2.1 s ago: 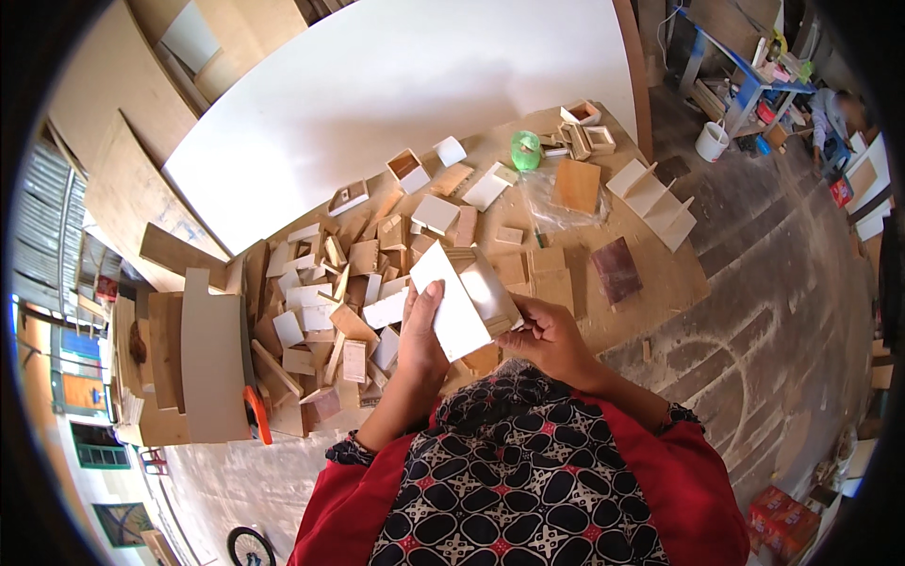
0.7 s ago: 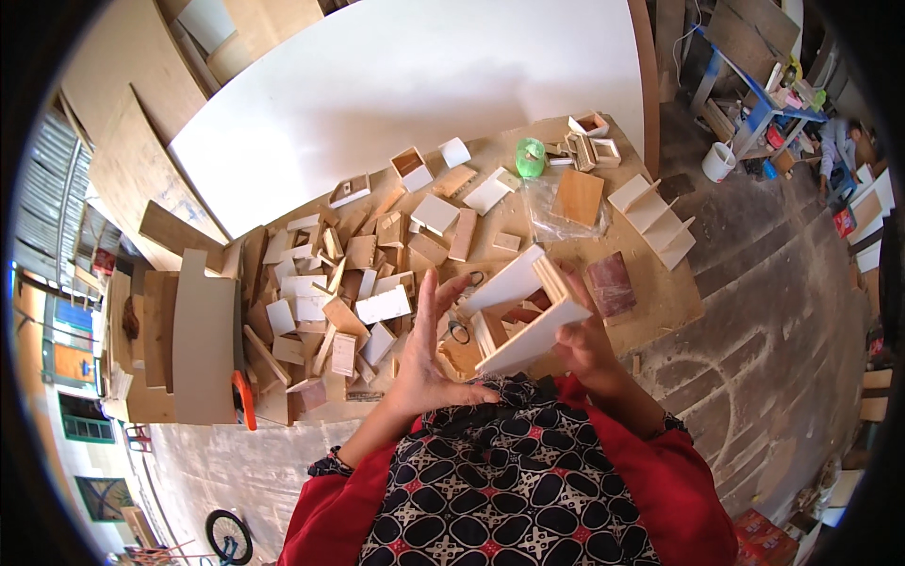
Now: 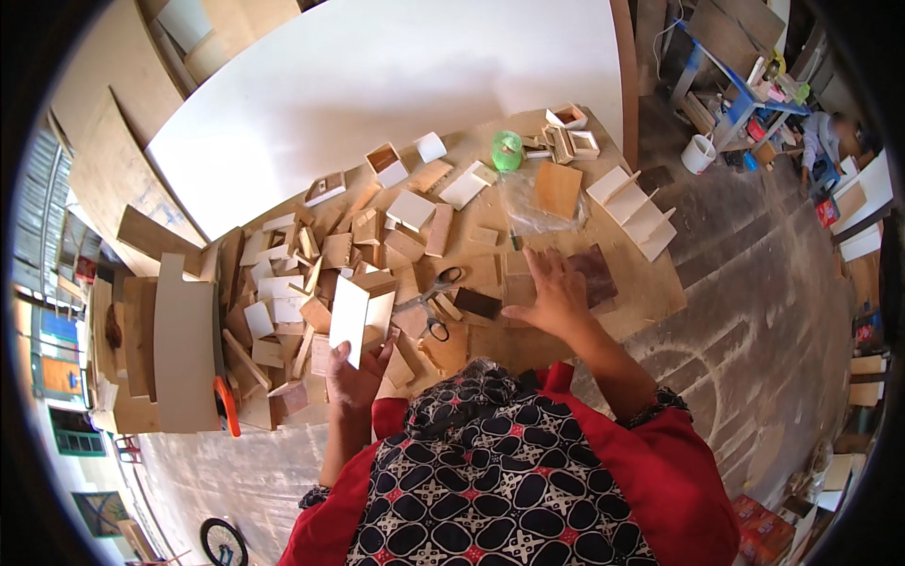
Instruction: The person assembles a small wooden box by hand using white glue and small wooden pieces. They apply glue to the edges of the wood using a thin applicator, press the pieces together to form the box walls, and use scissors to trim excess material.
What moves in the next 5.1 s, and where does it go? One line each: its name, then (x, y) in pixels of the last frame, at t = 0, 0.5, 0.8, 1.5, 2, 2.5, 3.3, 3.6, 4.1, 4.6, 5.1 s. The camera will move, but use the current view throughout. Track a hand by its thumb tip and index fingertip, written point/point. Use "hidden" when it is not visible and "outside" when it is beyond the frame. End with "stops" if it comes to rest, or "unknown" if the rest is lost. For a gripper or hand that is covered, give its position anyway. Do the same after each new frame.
small wooden box frame: (362, 318) (368, 346) (393, 357) (432, 319) (433, 336) (443, 350) (452, 347) (450, 342) (463, 332) stops
white and brown side panel: hidden hidden (417, 334) (502, 275) (511, 282) stops
thin wooden glue applicator: hidden hidden hidden hidden hidden (509, 146) (516, 141) (521, 126) (465, 260) (456, 280) (460, 276)
tan stepped wooden block: (519, 277) (449, 273) (451, 281) stops
left hand: (344, 346)/(357, 314) (344, 377)/(361, 334) (366, 357)/(409, 324) (400, 303)/(457, 314) (406, 323)/(464, 338) (410, 339)/(466, 338) (420, 336)/(478, 341) (421, 332)/(476, 334) (432, 318)/(477, 310) stops
right hand: (513, 312)/(532, 248) (456, 303)/(456, 243) (432, 373)/(398, 303) (498, 307)/(505, 246) (528, 192)/(535, 167) (503, 142)/(506, 140) (517, 129)/(516, 129) (540, 113)/(532, 114) (495, 232)/(481, 237) (485, 260)/(472, 260) (490, 257)/(476, 255)

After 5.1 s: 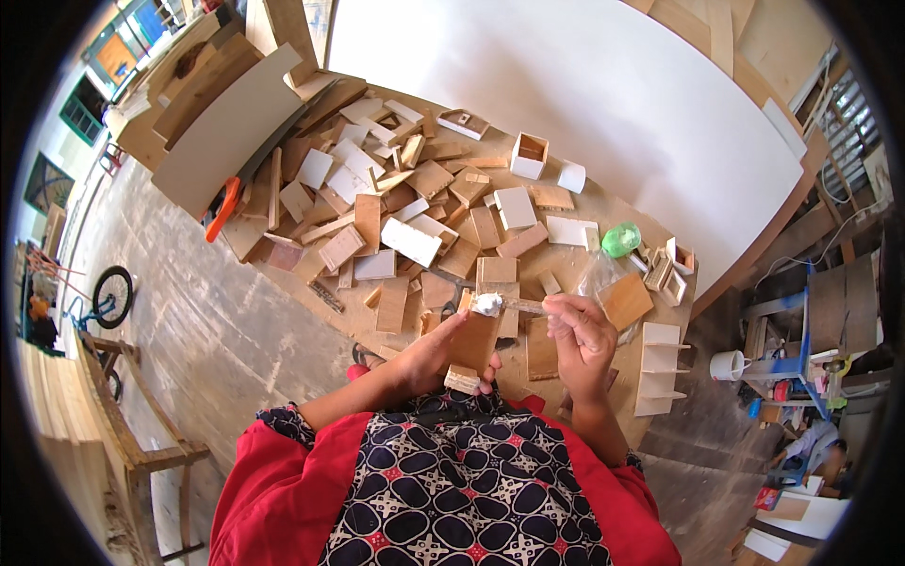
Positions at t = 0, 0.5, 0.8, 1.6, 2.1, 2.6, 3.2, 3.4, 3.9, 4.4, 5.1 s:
small wooden box frame: (472, 342) (473, 341) (467, 331) (462, 327) (459, 319) (448, 311) (432, 306) stops
thin wooden glue applicator: (520, 306) (523, 300) (505, 343) (486, 360) (495, 353) (491, 352) (494, 349) (502, 350) (502, 340) (498, 338) (514, 343)
left hand: (463, 309)/(498, 335) (460, 307)/(498, 339) (450, 302)/(490, 335) (447, 303)/(485, 325) (441, 298)/(478, 315) (423, 292)/(465, 312) (396, 288)/(448, 300) (406, 288)/(457, 305) (406, 287)/(461, 307) stops
right hand: (554, 313)/(548, 303) (554, 312)/(551, 299) (540, 339)/(533, 332) (520, 373)/(509, 363) (532, 369)/(523, 357) (524, 369)/(515, 356) (521, 366)/(518, 353) (530, 351)/(527, 341) (538, 337)/(530, 332) (532, 334)/(521, 331) (538, 324)/(515, 333)

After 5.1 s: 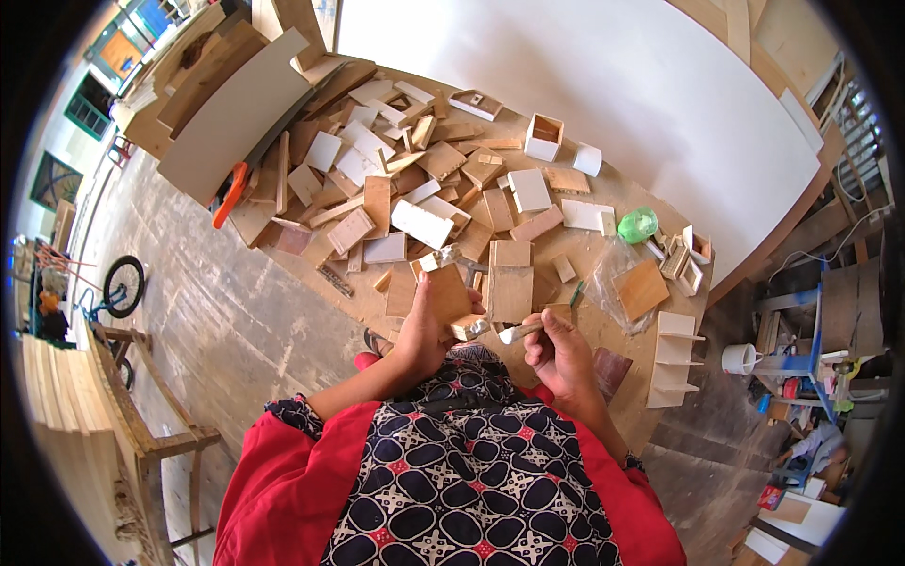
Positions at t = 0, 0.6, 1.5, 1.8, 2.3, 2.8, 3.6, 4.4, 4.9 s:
small wooden box frame: (448, 293) (465, 304) (465, 300) (462, 296) (469, 293) (474, 290) (474, 284) (399, 270) (378, 259)
thin wooden glue applicator: (526, 330) (505, 278) (638, 227) (662, 227) (654, 243) stops
left hand: (420, 274)/(472, 296) (439, 275)/(484, 298) (440, 276)/(483, 296) (437, 278)/(477, 292) (450, 283)/(480, 288) (457, 289)/(486, 292) (466, 292)/(486, 300) (372, 253)/(423, 268) (351, 244)/(407, 257)
right hand: (552, 311)/(528, 319) (535, 293)/(532, 281) (648, 251)/(649, 245) (670, 236)/(673, 234) (566, 251)/(574, 250) (509, 275)/(499, 261) (512, 269)/(515, 264) (579, 315)/(587, 298) (473, 316)/(481, 304)

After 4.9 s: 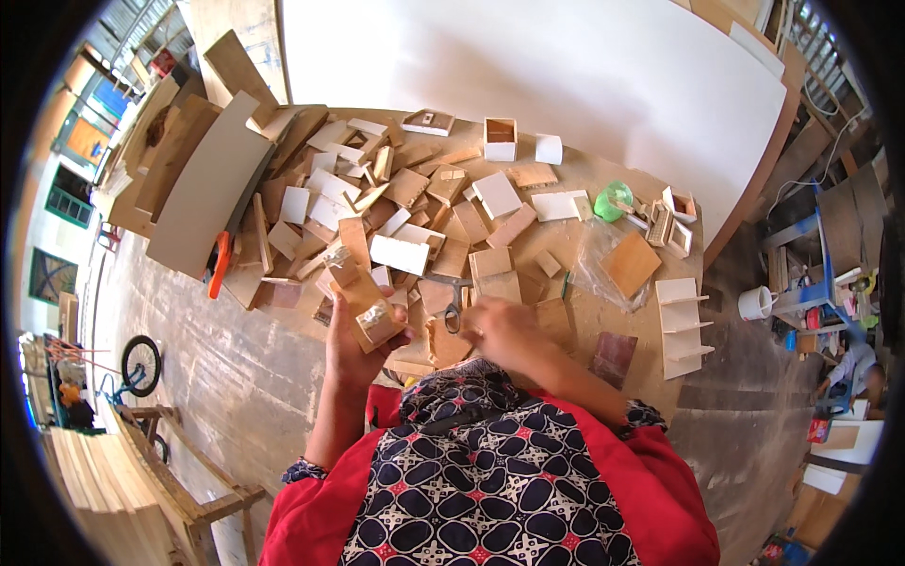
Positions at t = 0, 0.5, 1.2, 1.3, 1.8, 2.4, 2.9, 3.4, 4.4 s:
small wooden box frame: (362, 299) (375, 314) (403, 307) (408, 304) (417, 307) (427, 317) (447, 326) (451, 325) (458, 331)
black-handled scissors: (454, 293) (457, 291) (455, 285) (442, 292) (452, 313) (487, 310) (485, 280) (489, 282) (490, 288)
left hand: (333, 291)/(389, 291) (343, 306)/(399, 305) (371, 294)/(419, 280) (380, 294)/(429, 280) (391, 299)/(443, 297) (397, 297)/(456, 309) (422, 304)/(476, 331) (424, 304)/(474, 334) (440, 311)/(481, 330)
right hand: (468, 330)/(472, 317) (461, 325)/(469, 322) (519, 290)/(509, 297) (499, 304)/(486, 309) (463, 329)/(461, 314) (504, 352)/(493, 304) (538, 281)/(505, 260) (542, 282)/(512, 266) (536, 297)/(509, 274)

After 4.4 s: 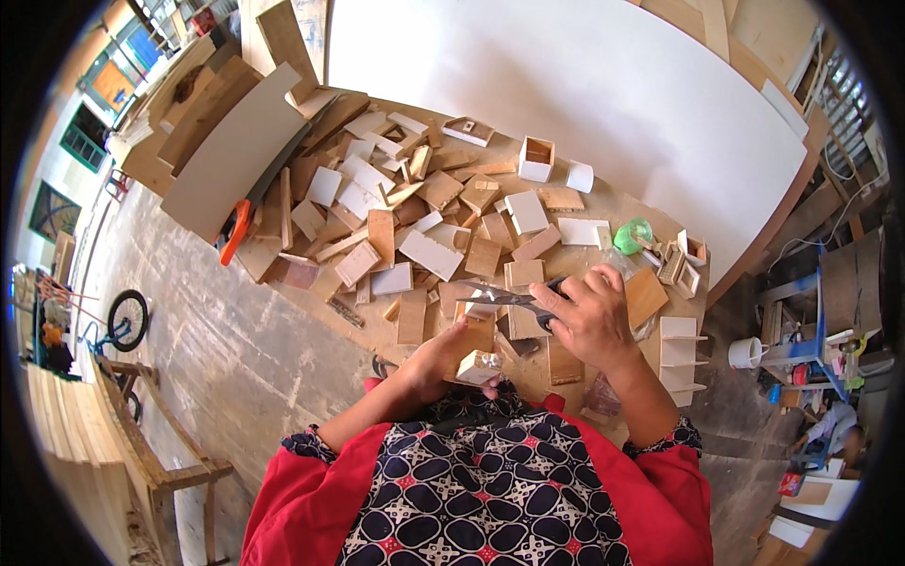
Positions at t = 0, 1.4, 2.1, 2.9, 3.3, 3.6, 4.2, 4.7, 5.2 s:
small wooden box frame: (475, 337) (469, 321) (471, 319) (429, 297) (428, 300) (426, 299) (391, 309) (410, 305) (437, 309)
white and brown side panel: (564, 361) (564, 361) (564, 361) (564, 361) (564, 361) (564, 361) (564, 361) (603, 327) (593, 328)
black-handled scissors: (519, 299) (521, 366) (520, 345) (497, 351) (495, 349) (552, 311) (579, 307) stops
left hand: (461, 315)/(496, 339) (446, 296)/(487, 323) (445, 290)/(492, 317) (394, 291)/(445, 286) (391, 293)/(436, 284) (388, 291)/(443, 288) (350, 306)/(399, 292) (370, 296)/(417, 288) (402, 296)/(446, 290)
right hand: (556, 315)/(537, 288) (554, 395)/(531, 356) (537, 393)/(524, 350) (496, 398)/(503, 355) (495, 396)/(502, 362) (535, 345)/(550, 317) (586, 318)/(593, 316) (557, 380)/(572, 335) (562, 373)/(562, 332)

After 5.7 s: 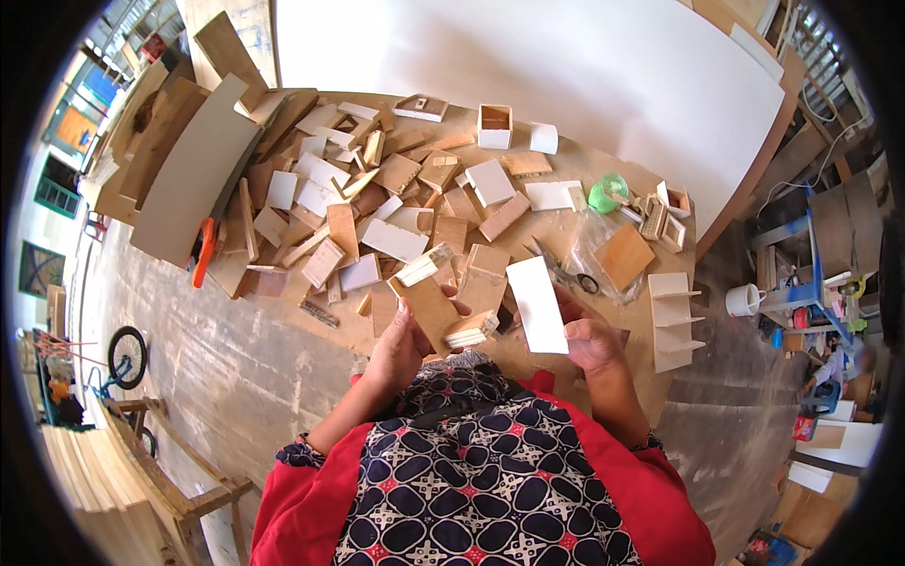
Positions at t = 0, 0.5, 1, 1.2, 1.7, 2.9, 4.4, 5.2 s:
small wooden box frame: (440, 301) (451, 308) (453, 308) (455, 308) (466, 302) (457, 303) (470, 313) (486, 317)
white and brown side panel: (537, 306) (492, 303) (475, 304) (477, 301) (494, 288) (516, 292) (544, 279) (537, 272)
left hand: (400, 297)/(450, 291) (428, 328)/(453, 304) (435, 342)/(456, 312) (436, 344)/(457, 312) (436, 314)/(452, 305) (418, 311)/(473, 289) (477, 359)/(467, 283) (483, 364)/(466, 285)
right hand: (568, 335)/(530, 281) (520, 346)/(511, 273) (509, 347)/(498, 273) (509, 346)/(498, 274) (511, 319)/(495, 270) (484, 378)/(520, 239) (532, 383)/(520, 235) (511, 357)/(500, 267)

